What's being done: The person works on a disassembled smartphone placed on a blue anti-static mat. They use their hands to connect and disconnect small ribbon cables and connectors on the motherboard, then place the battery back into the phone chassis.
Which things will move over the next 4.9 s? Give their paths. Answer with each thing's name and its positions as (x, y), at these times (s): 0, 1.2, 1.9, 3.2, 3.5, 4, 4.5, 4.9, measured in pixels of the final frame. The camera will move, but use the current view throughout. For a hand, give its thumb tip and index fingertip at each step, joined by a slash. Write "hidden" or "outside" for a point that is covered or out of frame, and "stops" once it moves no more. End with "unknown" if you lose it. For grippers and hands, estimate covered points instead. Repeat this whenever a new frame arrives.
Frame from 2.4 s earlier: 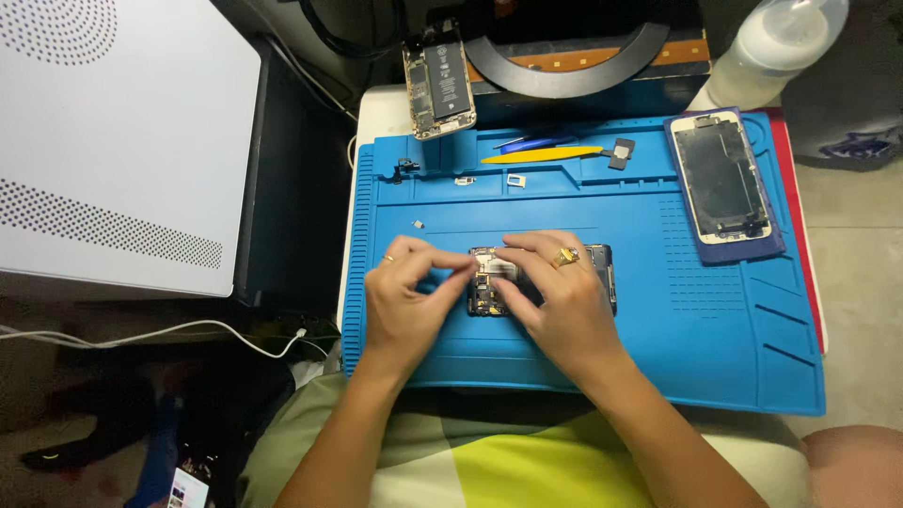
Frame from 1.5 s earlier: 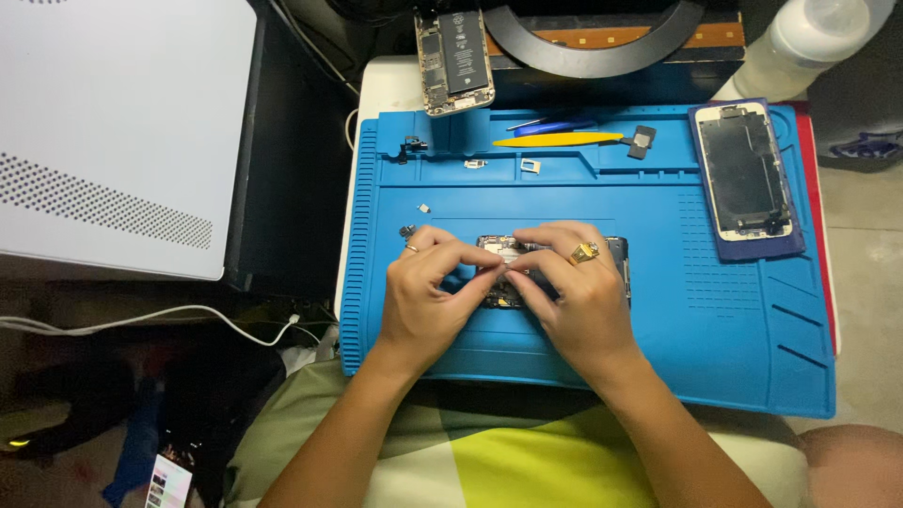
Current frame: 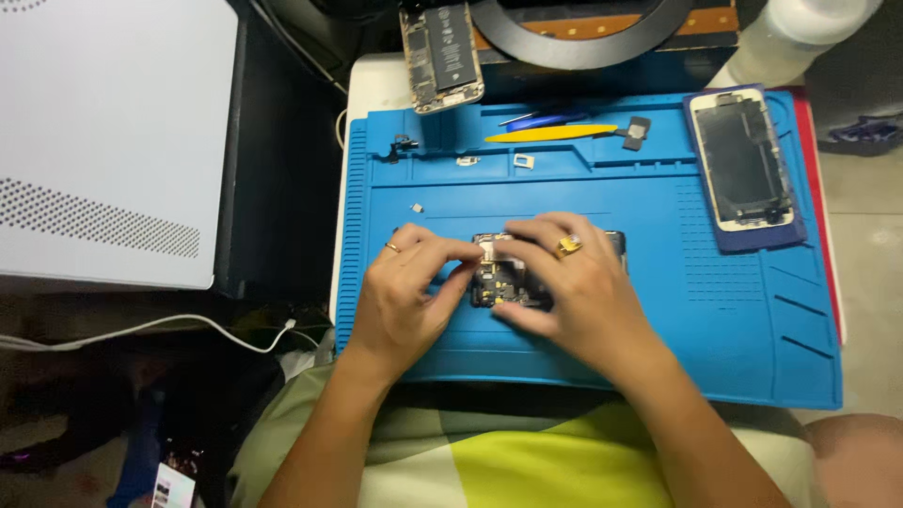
opened black smartphone with battery: (547, 270) (559, 253) stops
right hand: (497, 305)/(498, 250) (506, 280)/(497, 256) stops

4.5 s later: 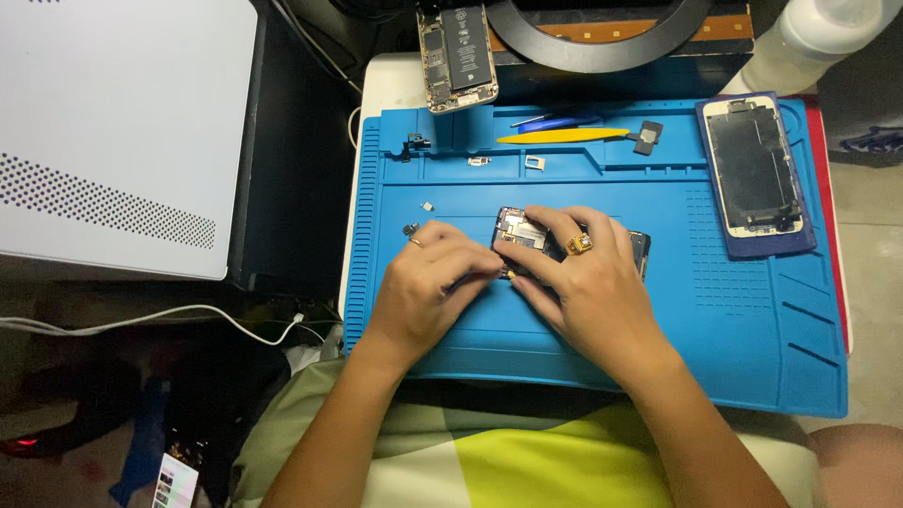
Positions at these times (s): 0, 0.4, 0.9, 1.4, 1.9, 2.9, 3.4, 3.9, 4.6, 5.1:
left hand: (493, 270)/(498, 268) (490, 273)/(500, 268) (489, 267)/(501, 266) (492, 266)/(500, 265) (491, 269)/(502, 266) (492, 268)/(505, 263) (496, 266)/(501, 267) (493, 269)/(505, 266) (490, 277)/(505, 266) (454, 232)/(465, 227)
right hand: (518, 276)/(509, 252) (517, 278)/(507, 249) (517, 276)/(507, 246) (519, 277)/(508, 248) (519, 276)/(508, 247) (518, 276)/(509, 247) (517, 276)/(508, 247) (518, 276)/(507, 247) (521, 275)/(511, 240) (517, 277)/(513, 233)

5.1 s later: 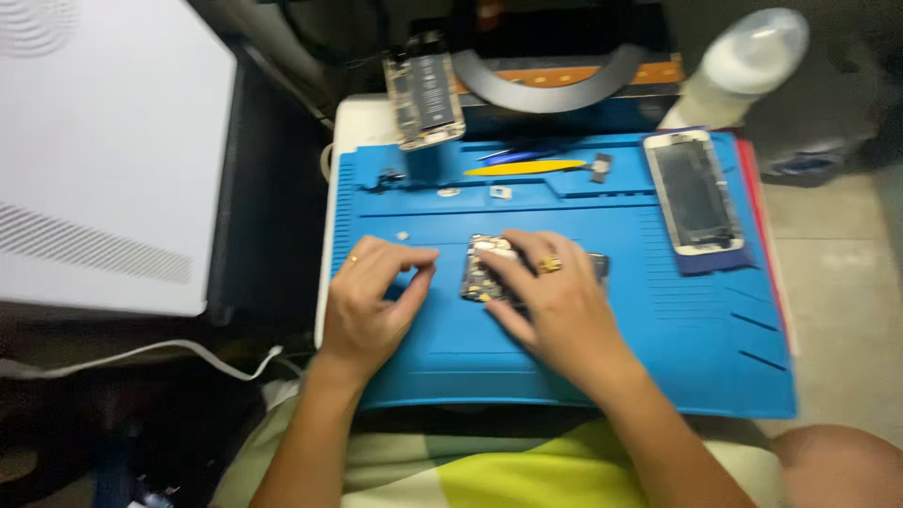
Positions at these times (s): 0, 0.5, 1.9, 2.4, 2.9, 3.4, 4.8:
opened black smartphone with battery: (535, 277) (529, 279) (512, 296) (512, 296) (512, 296) (512, 296) (580, 213)
left hand: (427, 262)/(438, 258) (367, 248)/(371, 240) (407, 246)/(412, 236) (405, 249)/(412, 233) (438, 258)/(445, 247) (424, 257)/(432, 239) (421, 256)/(438, 244)
right hand: (490, 303)/(483, 261) (515, 305)/(504, 252) unknown

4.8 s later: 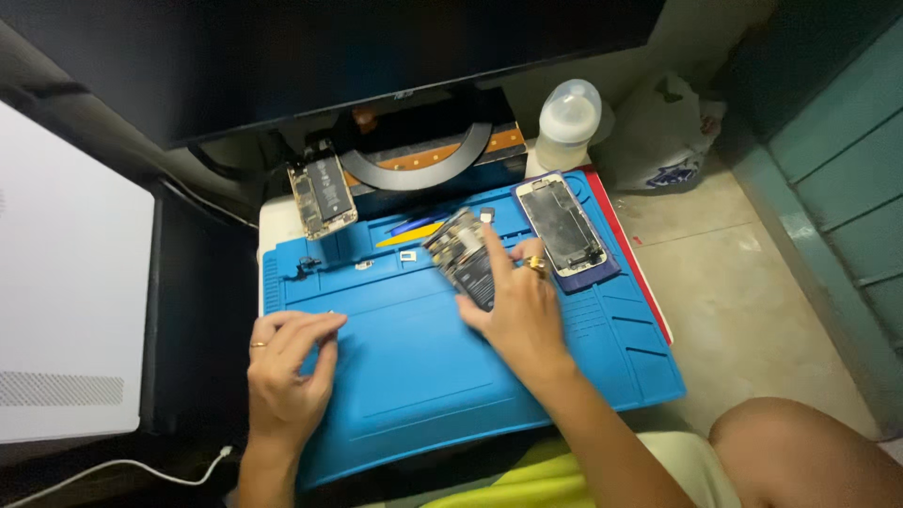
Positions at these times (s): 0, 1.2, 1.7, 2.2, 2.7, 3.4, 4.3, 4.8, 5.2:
opened black smartphone with battery: (473, 262) (501, 256) (497, 265) stops
opened gold iPhone chassis: (322, 195) (320, 193) (380, 333) (407, 355) stops
small dark metal bracket: hidden (311, 338) (311, 338) (311, 338) (311, 338) (310, 335) (307, 320) stops
left hand: (331, 333)/(344, 318) (306, 229)/(297, 219) (318, 343)/(343, 319) (253, 360)/(264, 343) (287, 349)/(302, 327) (301, 351)/(298, 342) (296, 334)/(293, 330) (297, 349)/(305, 334) (304, 354)/(311, 333)
right hand: (460, 299)/(489, 227) (469, 278)/(498, 238) (403, 366)/(392, 279) (407, 387)/(384, 333) stops

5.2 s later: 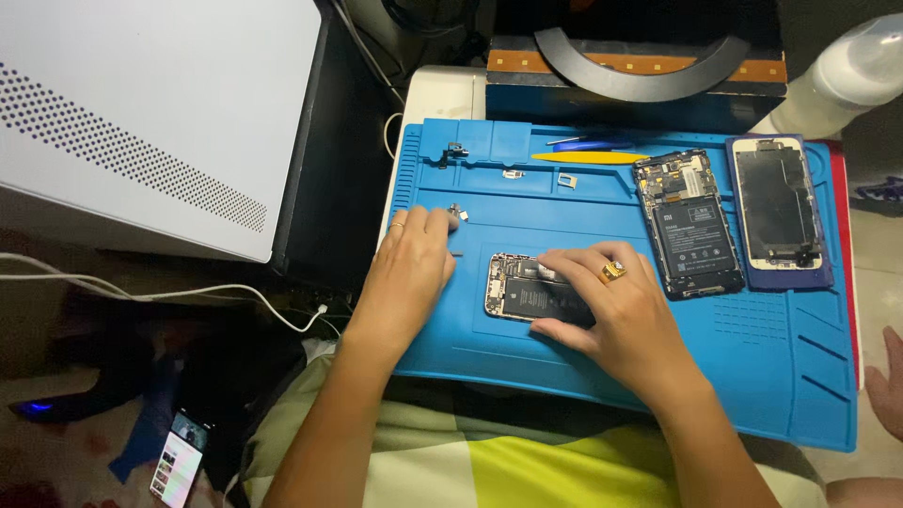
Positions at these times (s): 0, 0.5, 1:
left hand: (436, 246)/(450, 227) (448, 255)/(467, 243) (452, 263)/(465, 254)
right hand: (536, 319)/(540, 263) (524, 319)/(521, 270) (498, 314)/(509, 297)

